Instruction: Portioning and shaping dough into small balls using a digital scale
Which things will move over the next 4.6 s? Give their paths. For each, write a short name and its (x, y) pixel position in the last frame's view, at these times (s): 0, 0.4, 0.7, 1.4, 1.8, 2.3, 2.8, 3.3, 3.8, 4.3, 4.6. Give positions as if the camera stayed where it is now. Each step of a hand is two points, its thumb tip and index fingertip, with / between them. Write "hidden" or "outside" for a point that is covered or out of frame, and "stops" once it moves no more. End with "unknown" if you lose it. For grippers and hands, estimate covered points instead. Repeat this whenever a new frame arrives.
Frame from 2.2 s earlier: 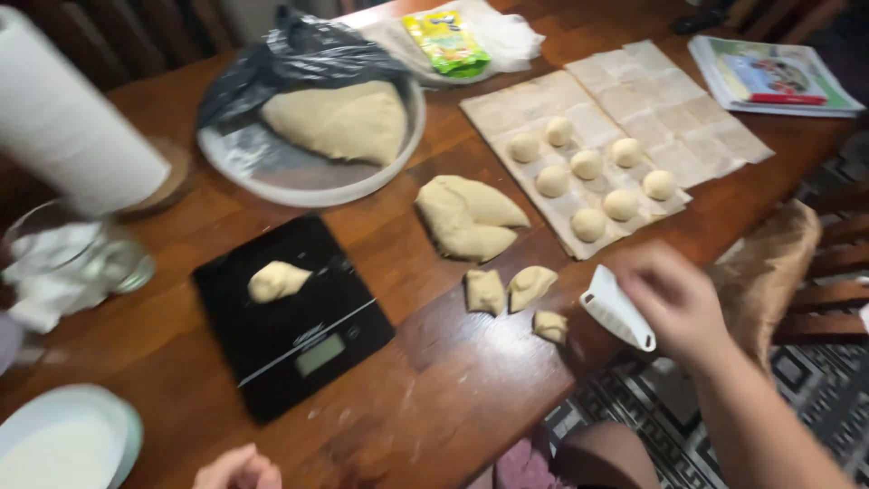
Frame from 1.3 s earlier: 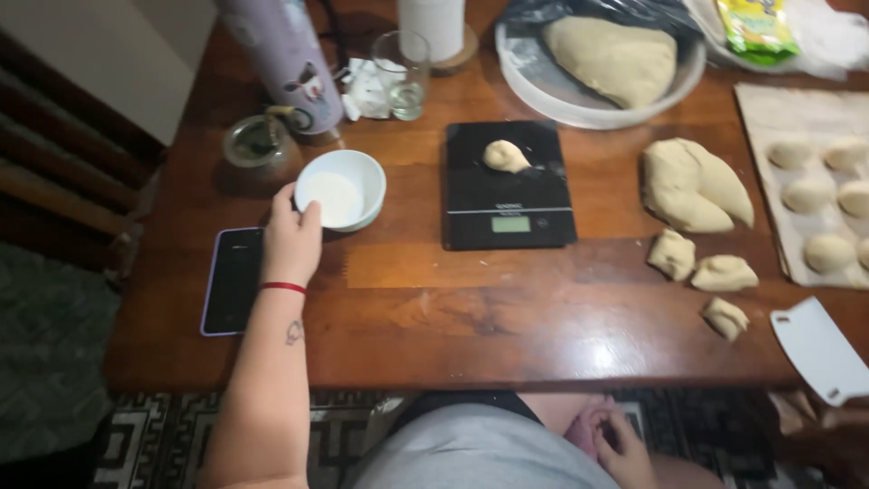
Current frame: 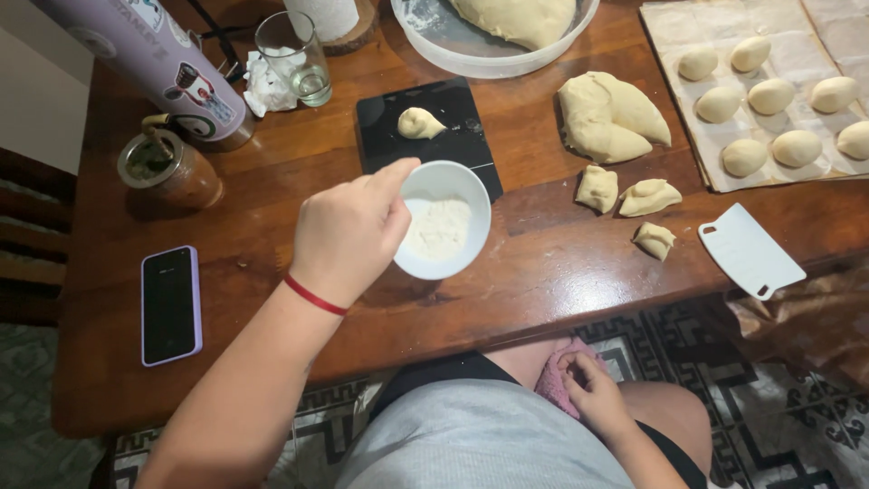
small white flour bowl: (436, 220) (434, 226) (428, 212) (442, 212) (429, 232) (360, 227) (325, 222) (311, 200) stops
small dough piece: (597, 189) (597, 189) (597, 189) (597, 189) (597, 189) (597, 189) (597, 189) (597, 189) (595, 182) (562, 199) (484, 261)
left hand: (386, 202)/(412, 165) (395, 209)/(425, 173) (398, 196)/(423, 161) (409, 196)/(441, 166) (395, 213)/(425, 183) (312, 223)/(326, 191) (279, 223)/(288, 200) (273, 214)/(275, 191) (254, 202)/(232, 179) (309, 212)/(289, 177) (382, 227)/(384, 196)
right hand: (564, 377)/(561, 371) (565, 377)/(561, 371) (564, 377)/(560, 371) (564, 376)/(559, 370) (563, 376)/(559, 370) (475, 364)/(483, 291) (434, 318)/(439, 250) (442, 323)/(444, 248) (600, 199)/(603, 167) (574, 195)/(569, 192) (503, 264)/(501, 258)

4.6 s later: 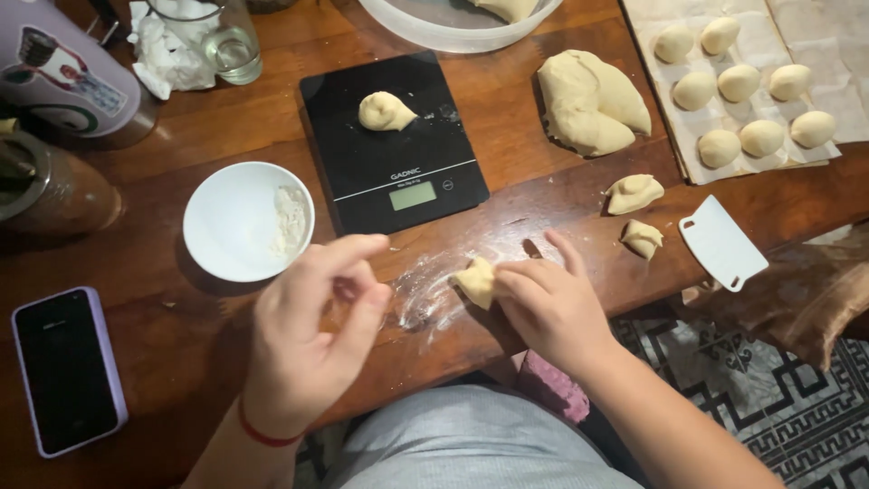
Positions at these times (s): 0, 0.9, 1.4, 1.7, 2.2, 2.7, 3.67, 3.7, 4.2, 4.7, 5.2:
small dough piece: (475, 281) (469, 287) (462, 280) (445, 283) (446, 285) (473, 281) (453, 295) (450, 296) (472, 283) (448, 291) (456, 306)
left hand: (377, 283)/(378, 244) (467, 286)/(467, 268) (437, 268)/(452, 259) (468, 301)/(475, 274) (458, 290)/(466, 277) (459, 297)/(456, 262) (457, 286)/(477, 277) (455, 288)/(476, 271) (462, 285)/(443, 264) (460, 284)/(471, 268) (460, 279)/(473, 294)
right hand: (501, 287)/(499, 281) (503, 279)/(492, 264) (474, 310)/(479, 282) (464, 312)/(469, 282) (464, 310)/(478, 282) (496, 292)/(498, 272) (453, 319)/(474, 288) (455, 323)/(468, 292) (488, 302)/(492, 273) (461, 323)/(473, 279) (464, 321)/(477, 285)

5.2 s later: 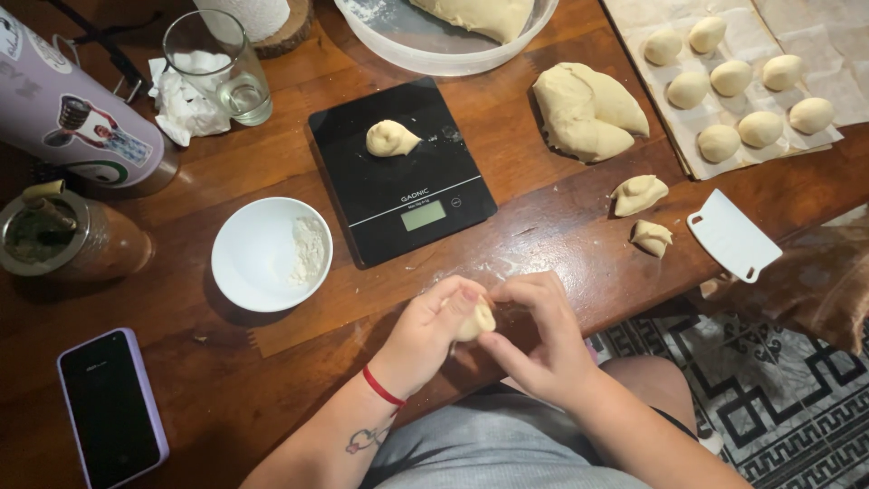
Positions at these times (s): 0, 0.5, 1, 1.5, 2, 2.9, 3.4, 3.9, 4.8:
small dough piece: (474, 319) (462, 313) (455, 318) (465, 316) (481, 325) hidden hidden (555, 288) (549, 288)
left hand: (476, 292)/(489, 306) (468, 288)/(481, 308) (453, 282)/(472, 300) (439, 318)/(463, 241) (480, 329)/(503, 280) (428, 307)/(454, 259) (437, 300)/(467, 269) (446, 298)/(474, 272) (439, 292)/(464, 276)
right hand: (484, 334)/(493, 298) (483, 328)/(490, 302) (483, 321)/(494, 289) (478, 325)/(454, 297) (493, 315)/(469, 310) (511, 334)/(488, 297) (534, 320)/(508, 291) (555, 314)/(555, 271) (550, 307)/(534, 283)

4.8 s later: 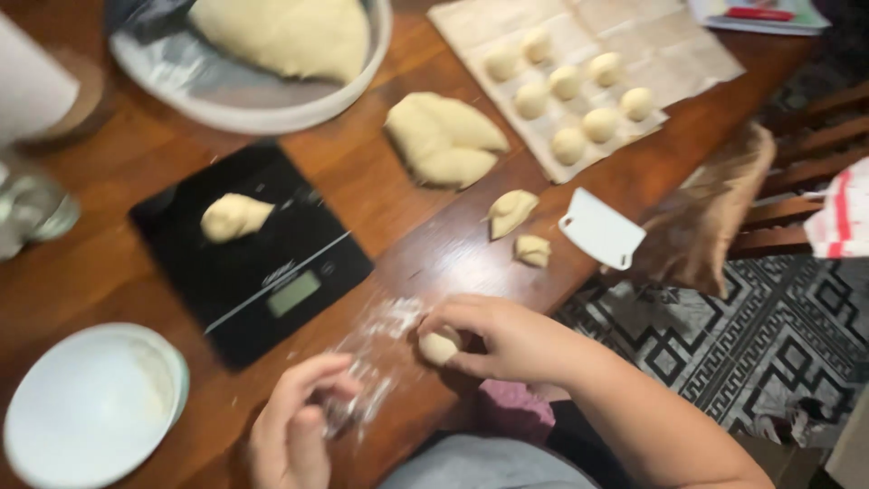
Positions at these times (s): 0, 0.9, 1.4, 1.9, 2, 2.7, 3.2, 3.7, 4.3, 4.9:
small dough piece: (439, 345) (571, 20) (572, 31) stops
small dough piece: (512, 212) (512, 212) (512, 212) (503, 216) (508, 208) (436, 261) (415, 348) (404, 371) (376, 381) (367, 380)
right hand: (446, 362)/(423, 343) (569, 36)/(568, 11) (617, 39)/(610, 23) (510, 218)/(495, 206) (513, 209)/(504, 196) (433, 281)/(435, 245) (436, 370)/(416, 359) (406, 359)/(401, 353) (396, 387)/(379, 360) (386, 413)/(370, 389)

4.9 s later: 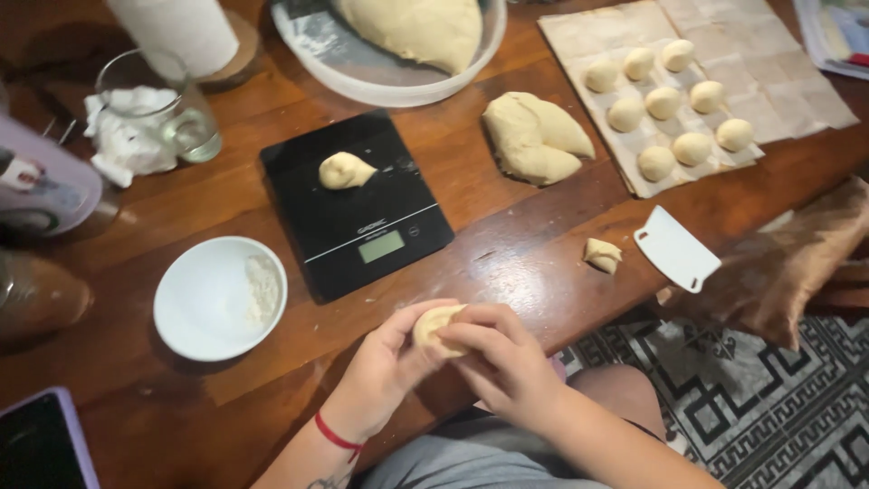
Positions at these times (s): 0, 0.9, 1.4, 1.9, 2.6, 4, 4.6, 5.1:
small dough piece: (439, 329) (408, 330) (408, 339) (425, 323) (413, 331) (418, 325) (418, 337) (422, 344)
left hand: (446, 347)/(455, 308) (420, 326)/(432, 302) (413, 325)/(426, 303) (410, 323)/(401, 299) (413, 318)/(431, 309) (433, 351)/(427, 304) (428, 346)/(436, 322) (439, 345)/(447, 330)
right hand: (455, 356)/(447, 331) (452, 369)/(444, 331) (449, 365)/(439, 338) (464, 343)/(458, 307) (458, 356)/(458, 331) (461, 346)/(452, 324) (459, 357)/(453, 334) (457, 355)/(454, 331)

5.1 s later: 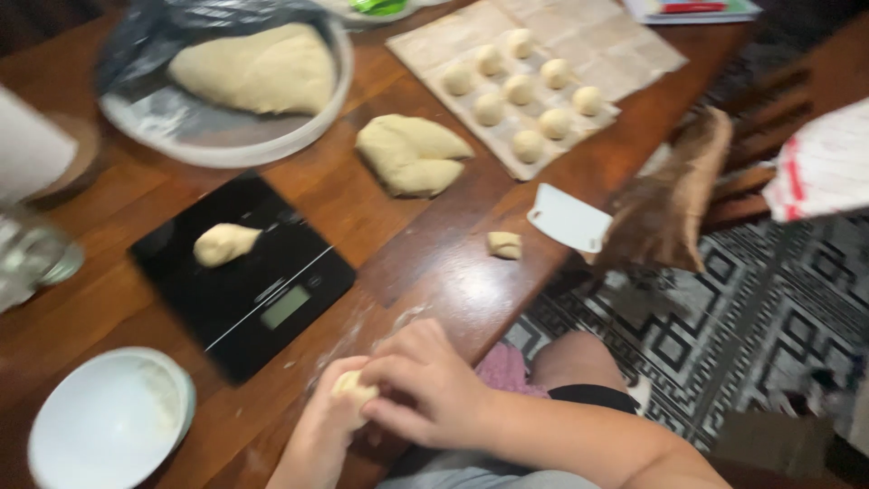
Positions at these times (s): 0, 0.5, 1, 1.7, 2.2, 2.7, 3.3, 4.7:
small dough piece: (353, 395) (350, 408) (351, 409) (355, 398) (368, 423) hidden hidden (446, 332)
left hand: (367, 392)/(377, 370) (326, 385)/(379, 363) (352, 379)/(379, 370) (285, 439)/(306, 343) (368, 449)/(383, 378) (272, 450)/(291, 358) (283, 426)/(310, 360) (305, 402)/(340, 362)
right hand: (368, 405)/(362, 380) (367, 403)/(356, 388) (371, 406)/(355, 385) (366, 404)/(348, 380) (386, 396)/(390, 419) (408, 403)/(381, 372) (366, 393)/(350, 336) (450, 355)/(436, 318)

